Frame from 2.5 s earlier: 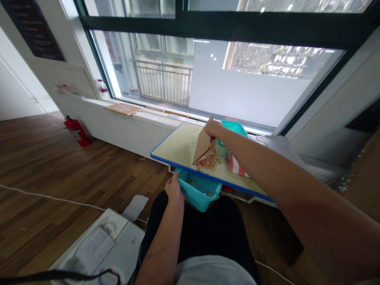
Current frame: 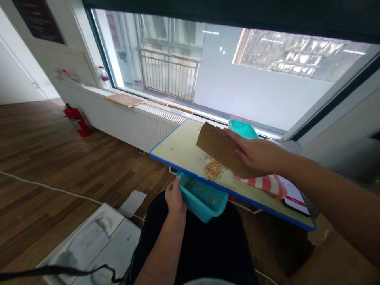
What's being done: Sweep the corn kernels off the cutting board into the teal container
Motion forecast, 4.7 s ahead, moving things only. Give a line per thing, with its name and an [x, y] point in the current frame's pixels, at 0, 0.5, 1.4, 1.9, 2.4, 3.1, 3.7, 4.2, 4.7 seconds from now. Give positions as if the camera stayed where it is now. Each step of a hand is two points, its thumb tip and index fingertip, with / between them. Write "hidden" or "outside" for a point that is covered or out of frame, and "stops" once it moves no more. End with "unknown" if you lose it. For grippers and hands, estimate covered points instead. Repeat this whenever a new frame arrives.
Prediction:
brown cardboard piece: [224, 150] [220, 143] [174, 141] [170, 145] [185, 138] [180, 137] [172, 147] [166, 151] [162, 154]
teal plastic container: [202, 198] [203, 197] [154, 176] [154, 169] [164, 176] [180, 188] [182, 189] [179, 188] [185, 190]
left hand: [180, 177]/[179, 179] [179, 177]/[179, 179] [133, 164]/[133, 166] [134, 155]/[134, 158] unknown
right hand: [235, 151]/[227, 130] [233, 145]/[222, 126] [183, 139]/[175, 139] [182, 141]/[172, 143] [195, 140]/[188, 135] [190, 138]/[184, 131] [177, 145]/[176, 141] [172, 149]/[176, 149] [169, 153]/[174, 154]

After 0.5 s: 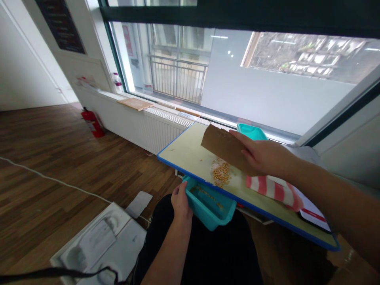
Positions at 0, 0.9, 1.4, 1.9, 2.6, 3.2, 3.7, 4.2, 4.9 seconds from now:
brown cardboard piece: [229, 149] [181, 145] [178, 149] [193, 143] [188, 141] [179, 151] [173, 155] [170, 158] [220, 143]
teal plastic container: [210, 203] [161, 179] [161, 172] [171, 180] [187, 193] [189, 194] [185, 193] [191, 196] hidden
left hand: [186, 181]/[185, 184] [141, 166]/[141, 169] [143, 157]/[143, 160] unknown
right hand: [242, 151]/[231, 131] [191, 143]/[182, 143] [190, 146]/[180, 147] [203, 145]/[196, 139] [198, 143]/[192, 135] [185, 150]/[183, 146] [180, 153]/[183, 153] [177, 157]/[182, 159] [234, 144]/[238, 139]

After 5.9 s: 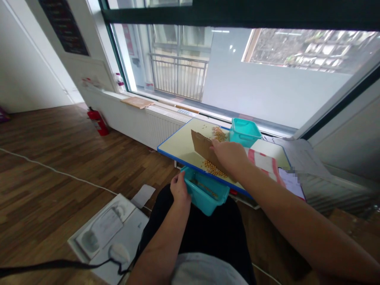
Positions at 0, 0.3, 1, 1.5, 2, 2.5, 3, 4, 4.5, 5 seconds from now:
brown cardboard piece: [208, 150] [208, 150] [184, 140] [181, 148] [200, 156] [203, 156] [210, 133] [211, 144] [201, 147] [198, 151]
teal plastic container: [205, 191] [205, 191] [194, 185] [192, 184] [195, 186] [199, 188] stops
yellow corn kernels: [213, 167] [212, 169] [208, 162] [208, 162] [219, 159] [211, 160] [217, 156] [217, 156] [205, 164] [203, 165]
left hand: [183, 171]/[182, 174] [183, 171]/[182, 174] [173, 167]/[171, 171] [171, 167]/[170, 170] [173, 168]/[172, 170] [176, 169]/[176, 171] stops
right hand: [213, 147]/[216, 147] [216, 145]/[215, 146] [191, 139]/[187, 138] [193, 141]/[184, 145] [213, 148]/[203, 152] [217, 147]/[208, 151] [226, 133]/[216, 129] [218, 140]/[212, 126] [211, 146]/[199, 134] [213, 154]/[198, 140]

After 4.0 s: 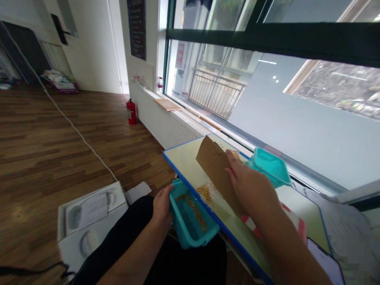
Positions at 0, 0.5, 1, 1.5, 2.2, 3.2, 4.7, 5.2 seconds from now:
brown cardboard piece: [220, 172] [206, 170] [200, 174] [201, 180] [194, 182] [207, 172] [221, 184] [203, 131]
yellow corn kernels: [205, 193] [204, 194] [200, 194] [197, 197] [198, 193] [218, 171] stops
right hand: [229, 170]/[227, 151] [219, 174]/[209, 154] [217, 185]/[205, 162] [218, 190]/[209, 166] [200, 178]/[189, 167] [217, 174]/[205, 169] [241, 177]/[226, 175] [211, 133]/[205, 131]

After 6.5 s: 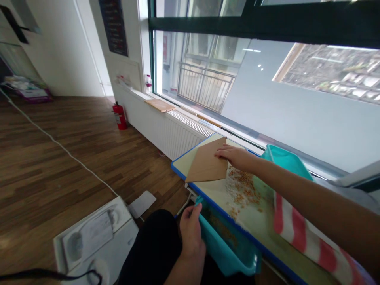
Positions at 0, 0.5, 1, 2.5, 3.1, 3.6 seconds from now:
brown cardboard piece: [208, 162] [236, 178] [251, 183] [249, 180] [244, 179] [239, 185]
yellow corn kernels: [243, 188] [248, 207] [241, 200] [241, 200] [241, 200] [236, 207]
left hand: [200, 203]/[197, 209] [201, 205]/[197, 209] [200, 205]/[197, 209] [199, 207]/[195, 211] [200, 206]/[195, 212] [204, 211]/[199, 215]
right hand: [226, 157]/[213, 158] [253, 174]/[241, 175] [280, 174]/[264, 173] [273, 183]/[257, 160] [263, 184]/[247, 165] [258, 192]/[241, 169]

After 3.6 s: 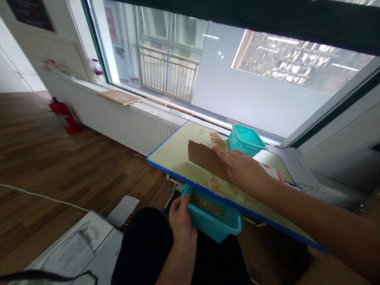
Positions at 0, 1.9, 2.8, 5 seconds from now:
brown cardboard piece: [213, 162] [222, 171] [230, 168] [252, 157]
teal plastic container: [212, 214] [216, 216] [221, 221] [218, 220]
yellow corn kernels: [215, 183] [215, 184] [215, 180] [217, 160]
left hand: [188, 194]/[183, 199] [191, 196]/[186, 202] [197, 199]/[193, 206] [194, 200]/[189, 206]
right hand: [228, 164]/[213, 148] [243, 174]/[228, 155] [249, 173]/[235, 156] [255, 139]/[249, 137]

